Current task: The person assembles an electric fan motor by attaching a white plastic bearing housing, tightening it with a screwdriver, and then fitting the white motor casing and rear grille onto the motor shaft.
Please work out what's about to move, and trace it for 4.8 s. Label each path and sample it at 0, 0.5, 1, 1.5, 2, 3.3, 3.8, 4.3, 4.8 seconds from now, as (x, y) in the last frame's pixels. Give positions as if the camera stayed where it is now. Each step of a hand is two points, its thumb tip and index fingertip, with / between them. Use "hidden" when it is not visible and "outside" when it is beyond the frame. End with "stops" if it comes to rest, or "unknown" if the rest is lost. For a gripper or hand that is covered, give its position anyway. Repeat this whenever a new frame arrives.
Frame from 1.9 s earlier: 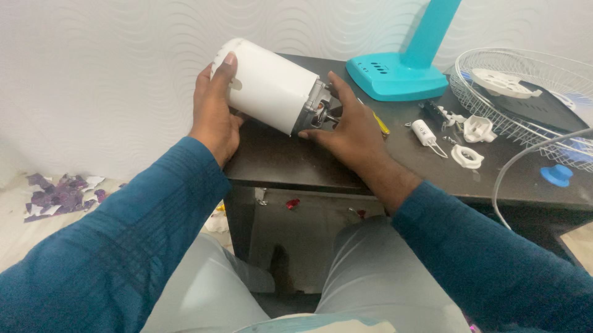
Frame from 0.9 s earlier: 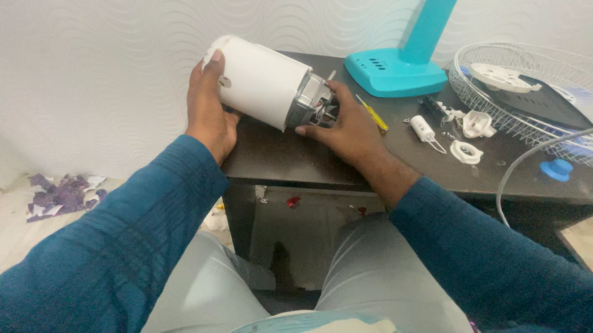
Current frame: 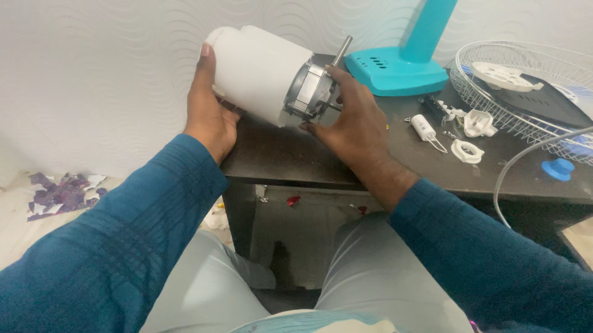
white plastic motor casing: (257, 71) (231, 69) (218, 59) (213, 66) (230, 78) (231, 77) (230, 63) (239, 67) (262, 72)
metal fan motor: (309, 91) (304, 88) (329, 72) (320, 76) (340, 71) (321, 79) (332, 78) (311, 88) (316, 91)
left hand: (204, 49)/(219, 56) (175, 59)/(200, 54) (155, 66)/(185, 62) (150, 72)/(194, 56) (162, 59)/(208, 53) (160, 54)/(202, 50) (181, 53)/(209, 61) (209, 54)/(195, 71) (228, 55)/(216, 70)
right hand: (302, 129)/(330, 70) (300, 127)/(330, 69) (315, 107)/(356, 68) (309, 114)/(349, 67) (322, 100)/(364, 67) (313, 117)/(349, 71) (321, 109)/(363, 75) (301, 123)/(333, 69) (304, 125)/(336, 72)

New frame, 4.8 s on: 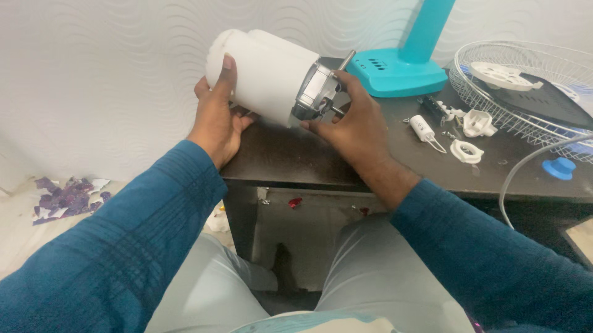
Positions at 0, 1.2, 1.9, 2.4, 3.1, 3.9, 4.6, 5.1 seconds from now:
white plastic motor casing: (261, 74) (288, 77) (293, 78) stops
metal fan motor: (315, 93) (332, 100) (342, 100) (341, 104) (340, 104) (336, 107) (333, 111) (334, 111)
left hand: (227, 58)/(215, 72) (251, 68)/(239, 57) (264, 79)/(243, 58) (261, 75)/(246, 60) (250, 67)/(257, 65) (251, 69)/(248, 63) (258, 75)/(250, 60) (260, 74)/(250, 59)
right hand: (303, 126)/(335, 73) (312, 118)/(338, 78) (313, 116)/(335, 80) (311, 114)/(337, 80) (313, 114)/(338, 79) (316, 123)/(330, 86) (310, 125)/(329, 79) (309, 124)/(327, 83)

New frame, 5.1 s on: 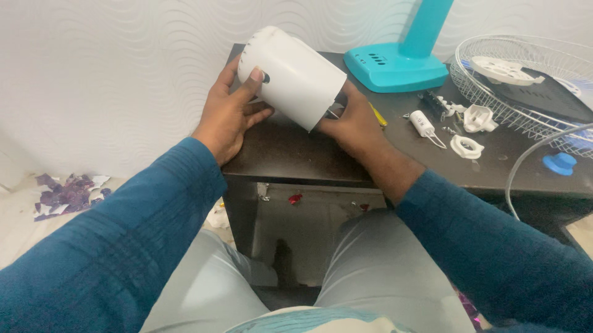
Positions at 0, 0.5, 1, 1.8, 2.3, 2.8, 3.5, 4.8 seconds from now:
white plastic motor casing: (294, 78) (292, 78) (291, 79) (290, 78) (294, 87) (291, 89) (285, 91) (294, 100)
metal fan motor: (335, 108) (336, 107) (334, 108) (333, 106) (325, 111) (323, 111) (318, 113) (344, 98)
left hand: (259, 71)/(250, 55) (258, 70)/(250, 58) (252, 69)/(252, 59) (249, 66)/(247, 56) (242, 68)/(255, 70) (252, 82)/(256, 82) (246, 98)/(260, 84) (269, 135)/(266, 79)
right hand: (309, 121)/(327, 80) (310, 119)/(323, 81) (310, 121)/(324, 83) (312, 122)/(323, 82) (304, 131)/(319, 96) (306, 129)/(317, 94) (306, 132)/(317, 103) (340, 118)/(343, 92)

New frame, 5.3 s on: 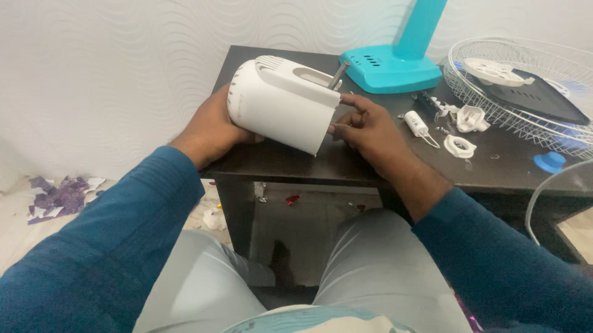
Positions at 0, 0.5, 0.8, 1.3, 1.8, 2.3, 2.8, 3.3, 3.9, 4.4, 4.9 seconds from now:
white plastic motor casing: (284, 104) (283, 105) (286, 105) (289, 100) (294, 94) (293, 92) (301, 92) (301, 94) (301, 101) (294, 100) (294, 101)
metal fan motor: (334, 93) (334, 90) (337, 90) (339, 115) (337, 114) (331, 103) (335, 107) (331, 112) (313, 121) (300, 118) (295, 123)
left hand: (263, 138)/(256, 89) (263, 139)/(254, 89) (270, 146)/(255, 82) (271, 134)/(253, 81) (276, 118)/(247, 83) (263, 106)/(237, 95) (274, 94)/(268, 116) (268, 101)/(272, 111) (255, 95)/(261, 109) (247, 83)/(256, 104) (254, 79)/(248, 96)
right hand: (331, 129)/(335, 97) (331, 128)/(335, 110) (330, 128)/(328, 119) (331, 136)/(328, 103) (329, 132)/(336, 112) (329, 124)/(336, 110) (330, 121)/(336, 119) (329, 124)/(336, 121) (320, 134)/(325, 134) (321, 118)/(306, 128) (309, 139)/(300, 139)

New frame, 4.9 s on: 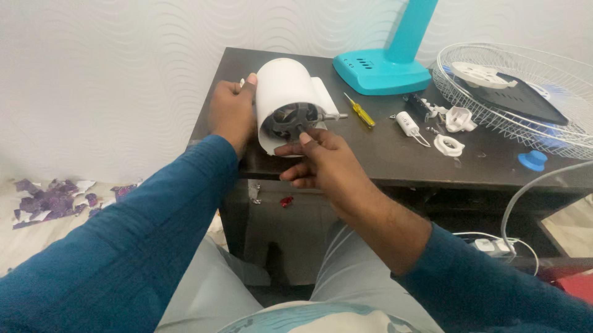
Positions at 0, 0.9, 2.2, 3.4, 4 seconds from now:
round white plastic grille: (480, 76) (480, 76) hidden (476, 69) (392, 65)
left hand: (251, 78)/(245, 95) (252, 69)/(263, 77) (246, 75)/(252, 78) stops
right hand: (306, 136)/(297, 137) (294, 140)/(297, 132) (452, 60)/(454, 53) (477, 84)/(488, 79) (434, 30)/(427, 33)

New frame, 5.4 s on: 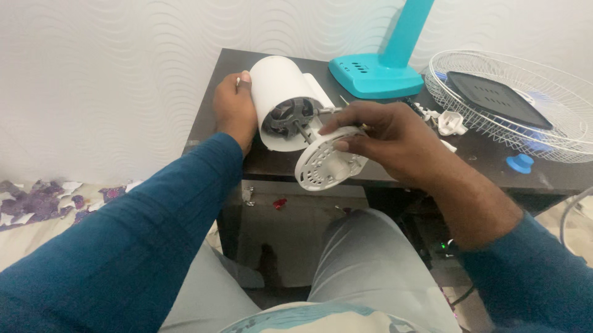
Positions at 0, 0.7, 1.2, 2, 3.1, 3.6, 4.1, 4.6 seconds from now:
white plastic motor casing: (285, 97) (281, 91) (288, 97) (298, 97) (304, 62) (320, 70) (326, 71) (327, 73)
metal fan motor: (291, 117) (284, 111) (291, 116) (297, 114) (297, 74) (312, 81) (316, 85) (318, 84)
round white plastic grille: (332, 159) (315, 148) (336, 146) (339, 151) (329, 127) (320, 139) (307, 142) (312, 138)
left hand: (244, 73)/(249, 78) (242, 73)/(245, 82) (248, 67)/(255, 74) (269, 60)/(262, 65) (307, 14)/(299, 19) (335, 21)/(320, 20) (345, 27)/(327, 26) (345, 27)/(334, 23)
right hand: (335, 144)/(324, 133) (314, 135)/(306, 116) (337, 144)/(337, 118) (346, 155)/(346, 145) (354, 119)/(336, 107) (345, 124)/(325, 121) (333, 132)/(313, 129) (338, 127)/(318, 125)

